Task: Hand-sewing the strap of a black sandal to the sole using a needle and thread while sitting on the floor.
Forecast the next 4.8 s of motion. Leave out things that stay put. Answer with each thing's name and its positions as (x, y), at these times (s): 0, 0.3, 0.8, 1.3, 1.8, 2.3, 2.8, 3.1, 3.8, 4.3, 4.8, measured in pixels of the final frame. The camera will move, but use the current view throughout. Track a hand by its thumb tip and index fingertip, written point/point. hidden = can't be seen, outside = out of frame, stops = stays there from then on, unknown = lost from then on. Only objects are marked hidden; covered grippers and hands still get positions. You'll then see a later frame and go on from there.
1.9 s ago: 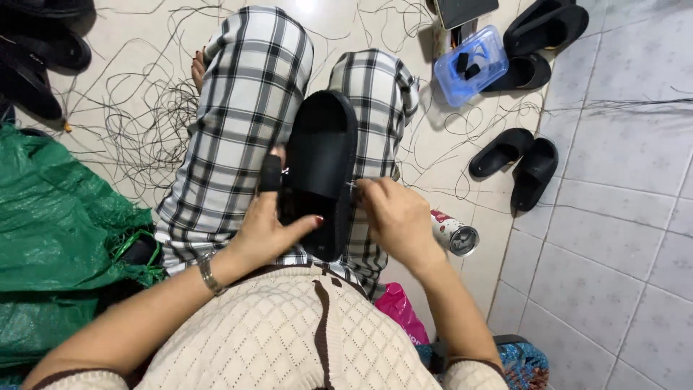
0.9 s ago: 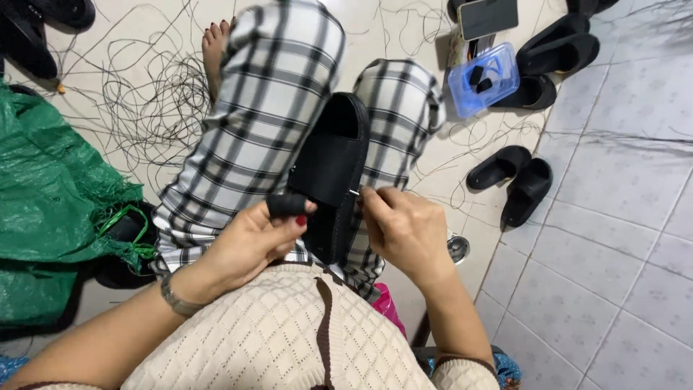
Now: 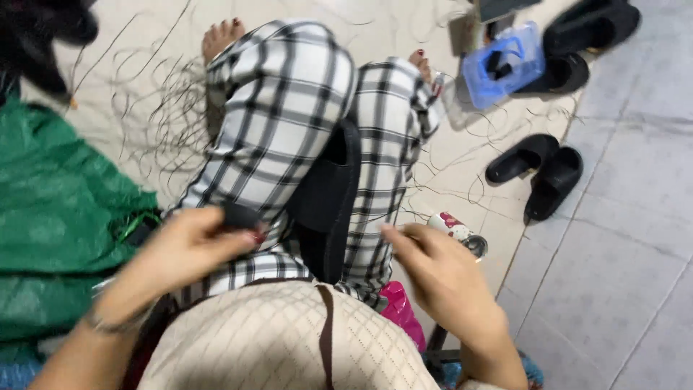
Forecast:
black slide sandal: (326, 199) (326, 199) (336, 191) (325, 195) (325, 199) (330, 193) (333, 195) (329, 189) stops
sewing awl with wooden handle: (388, 231) (367, 213) (351, 209) (348, 210) (359, 212) (370, 214) (372, 228) (348, 207) (349, 207) (349, 206) (365, 226)
black sewing thread: (368, 222) hidden hidden hidden hidden (310, 217) hidden hidden hidden hidden (324, 223)
left hand: (247, 236)/(246, 228) (293, 231)/(279, 151) (332, 238)/(319, 187) (277, 271)/(283, 251) (316, 226)/(314, 213) (259, 232)/(260, 218) (330, 246)/(304, 212) (329, 242)/(332, 163) (279, 278)/(289, 262) (301, 225)/(302, 220) (292, 239)/(294, 226)
right hand: (405, 248)/(390, 218) (383, 230)/(360, 199) (369, 225)/(360, 201) (360, 219)/(359, 216) (358, 220)/(359, 219) (393, 232)/(369, 203) (378, 244)/(356, 200) (362, 218)/(359, 202) (332, 242)/(328, 217) (364, 217)/(356, 209) (406, 252)/(383, 218)

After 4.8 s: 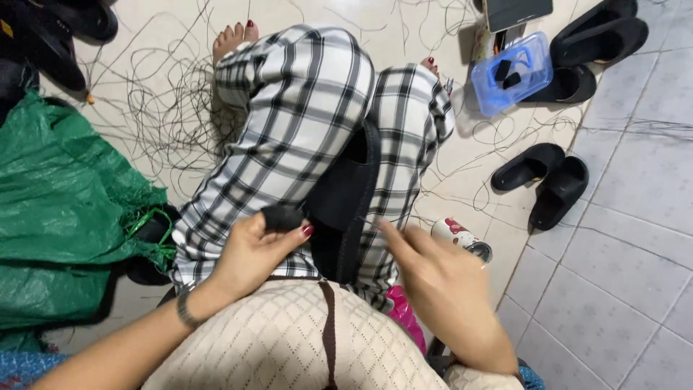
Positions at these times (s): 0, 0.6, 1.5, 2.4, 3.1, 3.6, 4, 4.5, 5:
sewing awl with wooden handle: (377, 225) (416, 240) (450, 214) (418, 217) (465, 178) (411, 174) (420, 185) (444, 196) (394, 213)
black sewing thread: (336, 222) (380, 219) (399, 205) (378, 210) (412, 184) (410, 186) (407, 188) (404, 190) hidden
left hand: (302, 237)/(304, 225) (267, 214)/(265, 193) (278, 219)/(257, 235) (301, 240)/(309, 209) (166, 190)/(163, 192) (240, 292)/(266, 274) (247, 281)/(278, 273) (247, 358)/(316, 346) (345, 245)/(321, 193)
right hand: (417, 251)/(395, 218) (388, 248)/(388, 251) (451, 225)/(462, 184) (386, 221)/(385, 218) (448, 178)/(451, 164) (412, 178)/(413, 170) (420, 192)/(424, 182) (450, 200)/(440, 175) (399, 225)/(378, 199)

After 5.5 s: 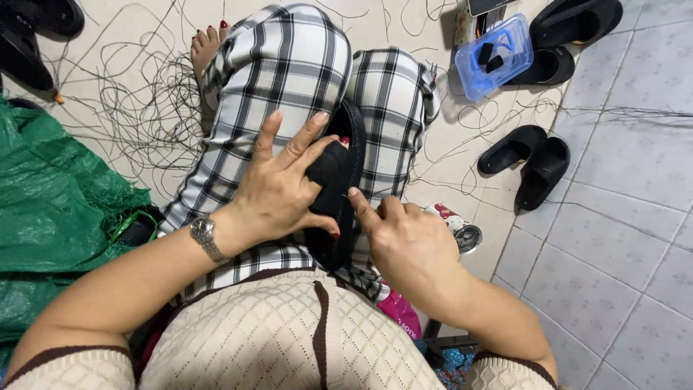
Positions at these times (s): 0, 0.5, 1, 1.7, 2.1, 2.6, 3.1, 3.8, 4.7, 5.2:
sewing awl with wooden handle: (376, 210) (354, 198) (345, 204) (413, 229) (354, 229) (371, 233) (383, 223) (399, 210) (377, 207) (380, 218)
black sewing thread: hidden hidden hidden (380, 220) (352, 209) (363, 201) (453, 202) (361, 205) hidden hidden
left hand: (341, 226)/(318, 179) (340, 227)/(328, 165) (283, 262)/(288, 248) (293, 224)/(290, 204) (254, 220)/(248, 196) (261, 221)/(254, 200) (137, 215)/(127, 205) (295, 233)/(262, 238) (320, 235)/(311, 171) (329, 230)/(312, 181)
right hand: (384, 231)/(359, 186) (379, 217)/(354, 195) (362, 213)/(349, 196) (437, 245)/(418, 222) (356, 215)/(358, 204) (394, 221)/(378, 205) (676, 222)/(663, 228) (372, 216)/(373, 220) (384, 221)/(356, 195) (388, 238)/(354, 190)

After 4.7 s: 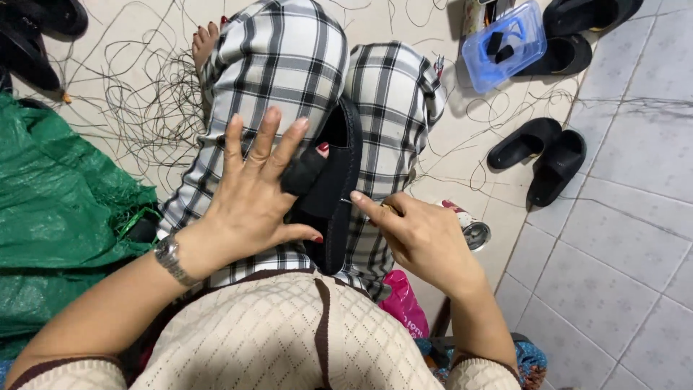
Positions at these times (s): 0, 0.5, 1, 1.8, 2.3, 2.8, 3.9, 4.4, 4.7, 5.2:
black slide sandal: (330, 184) (329, 185) (329, 186) (349, 180) (333, 182) (316, 190) (335, 184) stops
sewing awl with wooden handle: (377, 206) (380, 217) (355, 203) (397, 189) (367, 196) (340, 202) (424, 230) (375, 224) (607, 255) (390, 227)
black sewing thread: hidden hidden hidden (343, 205) (301, 216) (305, 218) (384, 211) (364, 198) (480, 211) (356, 210)
left hand: (319, 233)/(311, 168) (329, 229)/(312, 179) (329, 231)/(323, 169) (325, 271)/(303, 220) (271, 239)/(267, 222) (291, 222)/(288, 212) (336, 257)/(322, 231) (263, 211)/(254, 194) (87, 176)/(64, 159) (280, 256)/(261, 252)
right hand: (384, 220)/(356, 194) (387, 237)/(354, 188) (374, 225)/(353, 196) (399, 178)/(397, 165) (367, 202)/(369, 190) (347, 206)/(354, 203) (407, 236)/(402, 226) (386, 209)/(372, 194) (609, 219)/(607, 215) (366, 214)/(371, 207)

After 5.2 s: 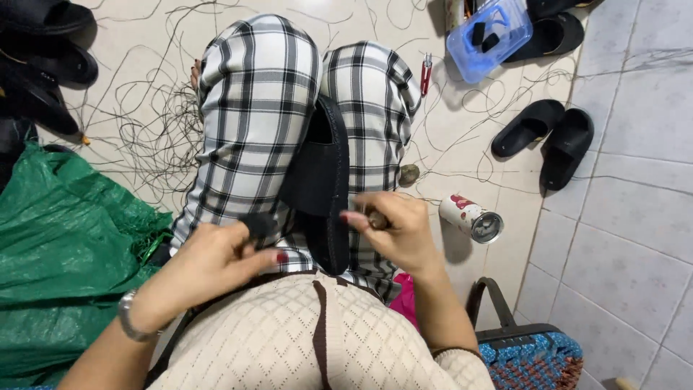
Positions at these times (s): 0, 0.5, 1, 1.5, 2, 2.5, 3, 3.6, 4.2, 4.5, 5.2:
sewing awl with wooden handle: (377, 219) (390, 201) (363, 197) (366, 212) (336, 194) hidden hidden (382, 245) (654, 223) (507, 193) (374, 199)
black sewing thread: (342, 206) (341, 195) hidden hidden hidden hidden (371, 200) (348, 220) (472, 188) (419, 181) (337, 198)
left hand: (272, 260)/(255, 258) (289, 257)/(263, 268) (185, 180)/(134, 138) (334, 227)/(310, 173) (321, 223)/(295, 189) (285, 229)/(287, 221) (285, 222)/(281, 205) (263, 233)/(256, 213) (129, 220)/(117, 220) (251, 230)/(238, 219) (285, 259)/(261, 277)
right hand: (351, 209)/(355, 201) (355, 191)/(358, 200) (364, 207)/(338, 184) (378, 222)/(345, 182) (360, 209)/(344, 184) (356, 189)/(342, 187) (402, 218)/(381, 204) (362, 247)/(362, 244) (639, 170)/(654, 175) (495, 194)/(499, 164) (348, 192)/(349, 193)

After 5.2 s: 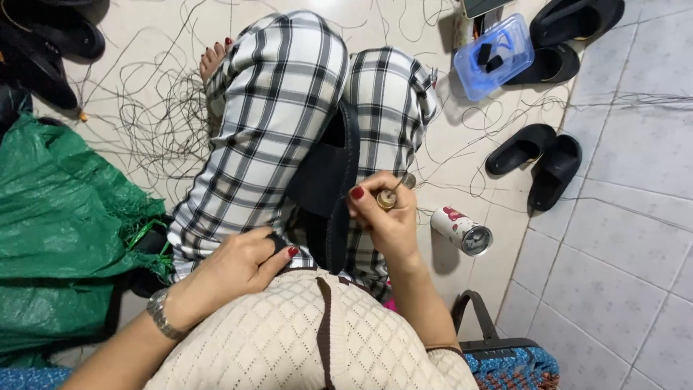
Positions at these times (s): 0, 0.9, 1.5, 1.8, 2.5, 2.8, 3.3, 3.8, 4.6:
sewing awl with wooden handle: (386, 199) (381, 199) (362, 190) (350, 188) (351, 187) (347, 194) (391, 226) (405, 223) (562, 189)
black sewing thread: (348, 195) hidden hidden hidden hidden hidden (365, 208) (370, 203) (454, 185)
left hand: (289, 253)/(262, 269) (328, 231)/(303, 181) (339, 219)/(323, 154) (329, 215)/(293, 184) (295, 226)/(295, 223) (311, 218)/(309, 215) (249, 218)/(247, 195) (255, 220)/(257, 202) (184, 202)/(176, 206)
right hand: (360, 190)/(361, 191) (391, 213)/(360, 180) (368, 204)/(350, 178) (356, 195)/(350, 175) (355, 205)/(346, 185) (367, 204)/(353, 197) (402, 235)/(388, 222) (398, 231)/(387, 219) (562, 187)/(569, 173)

